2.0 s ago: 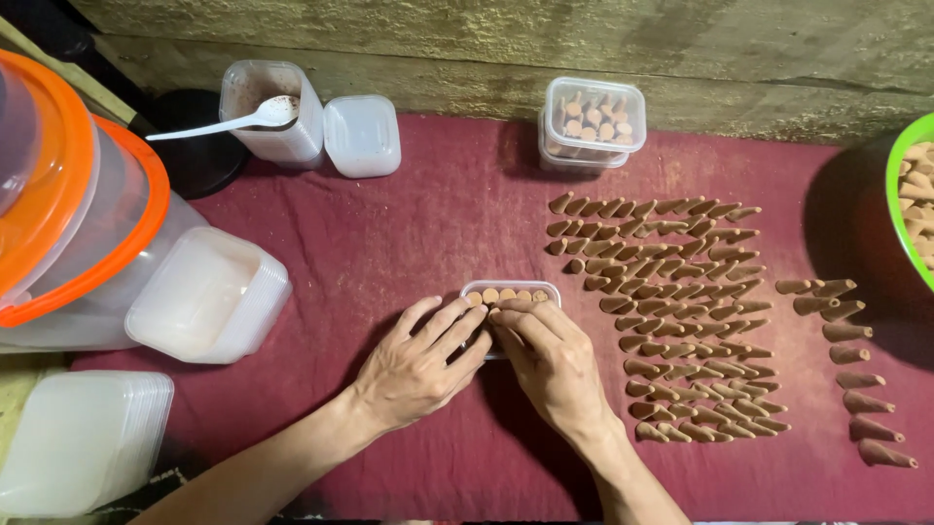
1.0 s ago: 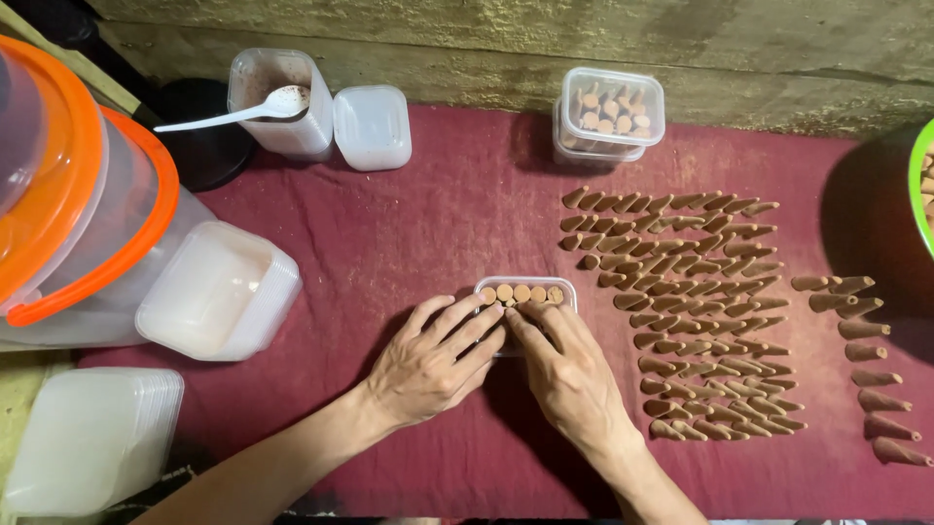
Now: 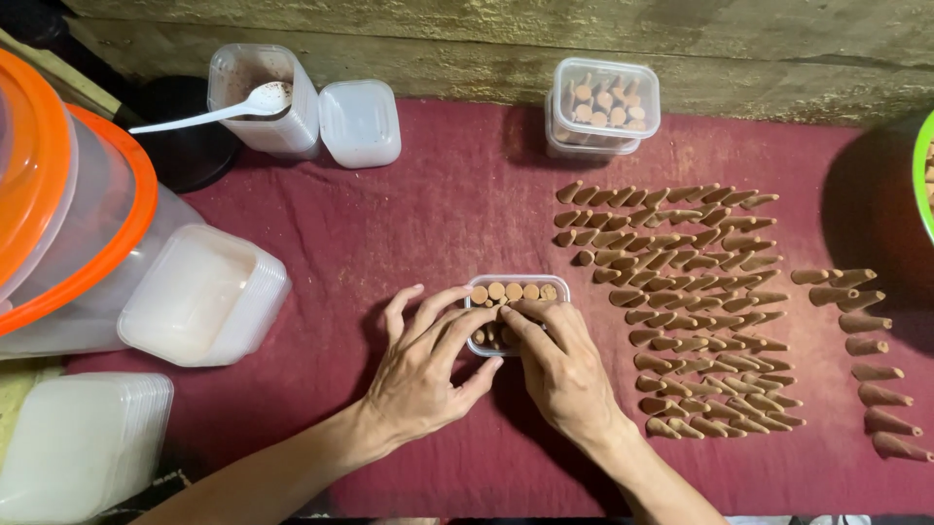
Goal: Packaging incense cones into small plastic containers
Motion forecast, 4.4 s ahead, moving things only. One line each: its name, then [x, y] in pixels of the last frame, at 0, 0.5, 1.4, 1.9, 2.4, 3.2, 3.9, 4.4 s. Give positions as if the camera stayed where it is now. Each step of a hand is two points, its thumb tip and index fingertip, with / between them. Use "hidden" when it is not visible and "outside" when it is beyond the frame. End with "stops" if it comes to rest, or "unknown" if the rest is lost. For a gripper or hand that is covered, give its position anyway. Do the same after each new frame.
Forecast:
left hand: [499, 357]/[491, 315] [497, 358]/[494, 334] [495, 326]/[500, 314] [494, 323]/[500, 310] [496, 323]/[503, 305] [491, 321]/[501, 305] [661, 335]/[672, 320] [788, 307]/[797, 265]
right hand: [521, 335]/[508, 309] [523, 338]/[505, 307] [523, 343]/[507, 317] [533, 347]/[507, 308] [529, 356]/[505, 314] [522, 351]/[504, 314] [777, 354]/[789, 331] [808, 300]/[823, 288]

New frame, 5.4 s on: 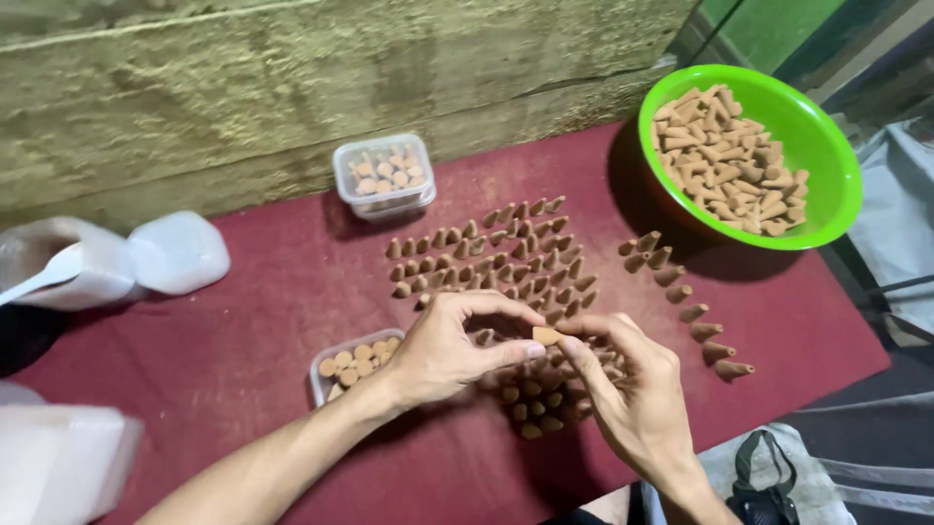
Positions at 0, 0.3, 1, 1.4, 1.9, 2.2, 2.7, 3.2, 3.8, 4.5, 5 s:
brown incense cone: [546, 335] [429, 376] hidden hidden hidden hidden hidden hidden hidden hidden hidden
left hand: [540, 349]/[542, 324] [434, 382]/[432, 357] [311, 418]/[326, 397] [336, 433]/[319, 408] [322, 416]/[320, 407] [313, 415]/[323, 410] [322, 414]/[326, 403] [326, 413]/[327, 404] [527, 374]/[521, 362] [610, 270]/[617, 241] [621, 254]/[627, 232]
right hand: [566, 344]/[562, 331] [437, 402]/[436, 344] [339, 408]/[334, 395] [336, 417]/[333, 402] [337, 430]/[325, 396] [355, 420]/[336, 394] [364, 414]/[342, 391] [369, 422]/[337, 387] [576, 343]/[586, 315] [625, 254]/[627, 243] [628, 247]/[632, 239]

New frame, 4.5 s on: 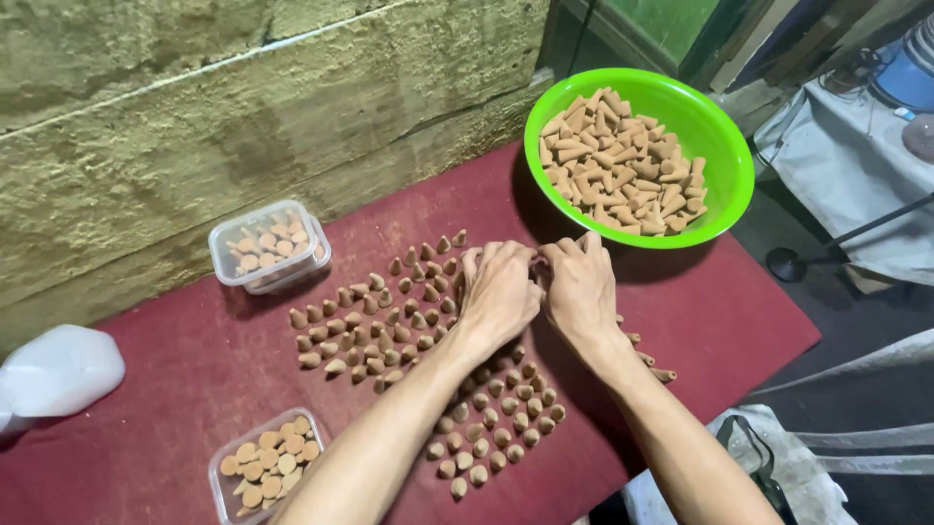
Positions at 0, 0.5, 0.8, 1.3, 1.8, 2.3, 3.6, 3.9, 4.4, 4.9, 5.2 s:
left hand: [529, 291]/[533, 260] [523, 281]/[526, 256] [447, 339]/[452, 316] [222, 479]/[223, 465] [164, 519]/[187, 491] [191, 520]/[198, 500] outside/[209, 494] outside/[219, 496] [202, 521]/[201, 507] outside/[271, 497] [253, 511]/[259, 503]
right hand: [543, 272]/[543, 260] [534, 269]/[535, 261] [459, 328]/[461, 317] [249, 488]/[254, 473] [201, 502]/[213, 477] [191, 513]/[206, 495] outside/[228, 488] outside/[232, 487] outside/[239, 490] outside/[249, 486] [307, 503]/[260, 482]

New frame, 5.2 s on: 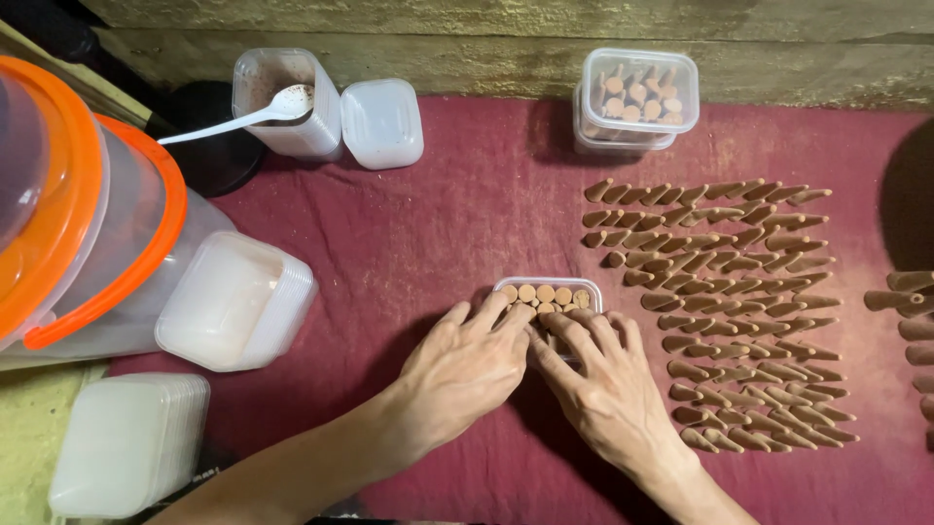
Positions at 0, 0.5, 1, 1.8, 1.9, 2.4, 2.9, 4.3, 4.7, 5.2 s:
clear plastic container of incense cones: [546, 314] [546, 314] [546, 314] [546, 314] [546, 314] [546, 314] [544, 322] [365, 400] stops
left hand: [508, 347]/[506, 342] [524, 371]/[517, 327] [521, 365]/[514, 335] [497, 358]/[515, 331] [498, 361]/[520, 329] [515, 358]/[522, 335] [512, 370]/[506, 289] [120, 493]/outside [156, 483]/outside [154, 490]/outside
right hand: [560, 369]/[534, 328] [553, 369]/[530, 332] [539, 347]/[525, 294] [557, 373]/[560, 339] [546, 380]/[545, 341] [547, 380]/[545, 340] [559, 385]/[585, 320] [202, 505]/[182, 443] [82, 483]/[99, 395] [103, 461]/[123, 393]

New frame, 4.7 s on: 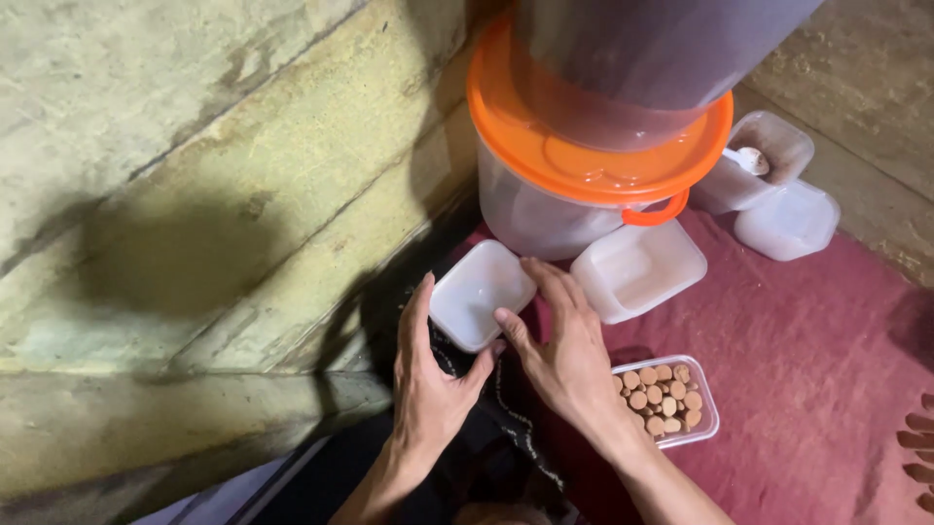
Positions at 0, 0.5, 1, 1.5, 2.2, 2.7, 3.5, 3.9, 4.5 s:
clear plastic lid: [480, 293] [481, 299] [482, 301] [483, 301] [605, 378] [669, 407] [662, 405] [668, 407] [672, 405]
left hand: [496, 343]/[424, 281] [497, 347]/[431, 283] [504, 344]/[441, 285] [503, 349]/[445, 289] [613, 431]/[571, 350] [670, 461]/[650, 371] [664, 466]/[642, 369] [664, 456]/[646, 368] [674, 439]/[651, 352]
right hand: [496, 311]/[523, 261] [502, 305]/[524, 269] [503, 304]/[516, 276] [513, 294]/[518, 263] [639, 389]/[647, 357] [707, 415]/[718, 385] [700, 413]/[704, 406] [702, 413]/[715, 388] [686, 414]/[686, 351]

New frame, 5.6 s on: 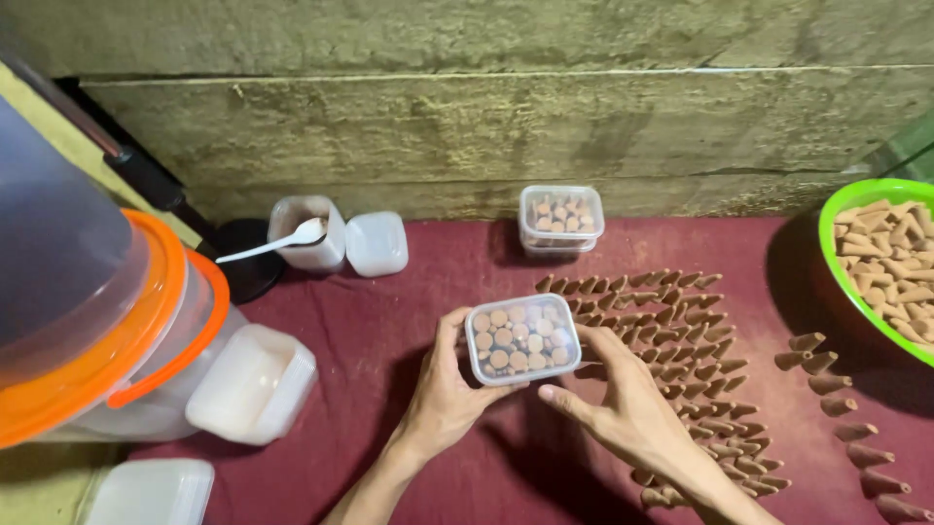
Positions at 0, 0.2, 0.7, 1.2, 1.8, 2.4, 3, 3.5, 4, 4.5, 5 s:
clear plastic container of incense cones: [522, 343] [563, 272] [562, 201] [570, 199] stops
clear plastic lid: [522, 338] [563, 266] [564, 192] stops
empty clear plastic container: [245, 382] [245, 382] [245, 382] [245, 382] [245, 382] [262, 374] [274, 368] [272, 370] [271, 372] [270, 385] [353, 425]
left hand: [527, 387]/[480, 313] [566, 313]/[522, 240] [566, 224]/[524, 165] [544, 247]/[510, 179] [428, 399]/[410, 363] [273, 423]/[174, 425] [283, 414]/[182, 403] [284, 421]/[183, 404] [285, 421]/[178, 410] [294, 430]/[176, 443] [380, 470]/[280, 472]
right hand: [541, 390]/[559, 326] [582, 319]/[607, 267] [576, 249]/[609, 200] [572, 275]/[631, 197] [511, 385]/[533, 303] [305, 386]/[317, 346] [286, 372]/[297, 327] [288, 380]/[299, 329] [291, 380]/[300, 332] [290, 387]/[299, 342] [380, 420]/[392, 381]

